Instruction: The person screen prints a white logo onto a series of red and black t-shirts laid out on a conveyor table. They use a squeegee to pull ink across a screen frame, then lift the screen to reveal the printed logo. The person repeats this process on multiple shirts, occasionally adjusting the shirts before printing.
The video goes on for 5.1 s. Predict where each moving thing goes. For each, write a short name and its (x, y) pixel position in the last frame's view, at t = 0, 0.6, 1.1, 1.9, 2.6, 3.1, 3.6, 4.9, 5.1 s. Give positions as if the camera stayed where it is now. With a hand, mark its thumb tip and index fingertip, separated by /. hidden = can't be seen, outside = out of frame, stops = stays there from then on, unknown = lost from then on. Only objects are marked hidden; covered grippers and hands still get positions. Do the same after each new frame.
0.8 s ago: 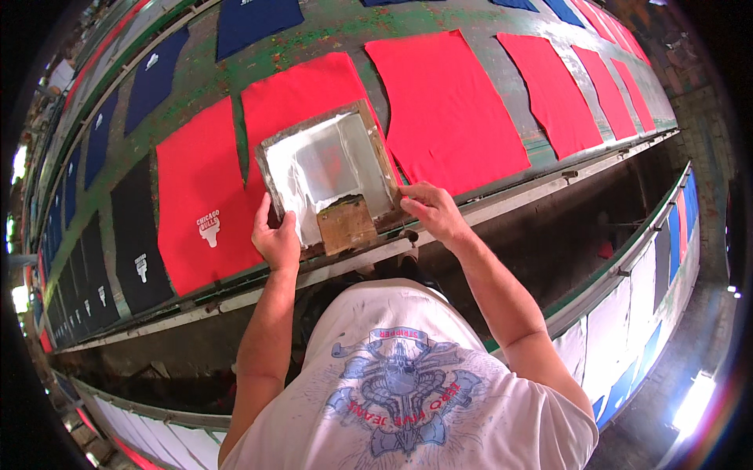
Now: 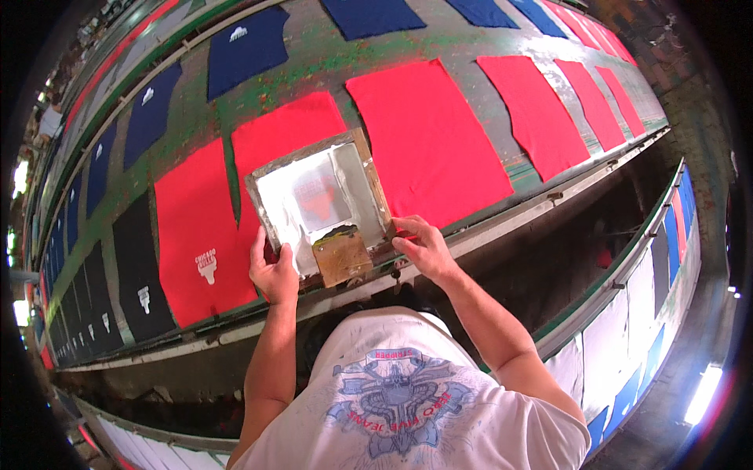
wooden screen printing frame with squeegee: (321, 209) (466, 177) stops
plain red fabric panel: (286, 135) (286, 135) (286, 135) (289, 160) (260, 148) (280, 185) (282, 199) (294, 189) (294, 189)
left hand: (285, 244)/(265, 226) (427, 186)/(416, 160) (288, 269)/(281, 275) (237, 204)/(237, 203) (193, 200)/(185, 206) (243, 264)/(234, 247) (258, 282)/(244, 263) (356, 213)/(349, 191) (389, 194)/(383, 177)
right hand: (393, 244)/(390, 225) (516, 214)/(514, 206) (486, 188)/(484, 173) (372, 187)/(373, 182) (364, 150)/(344, 128) (365, 217)/(358, 211) (374, 240)/(371, 236) (534, 229)/(536, 225) (531, 227)/(529, 220)

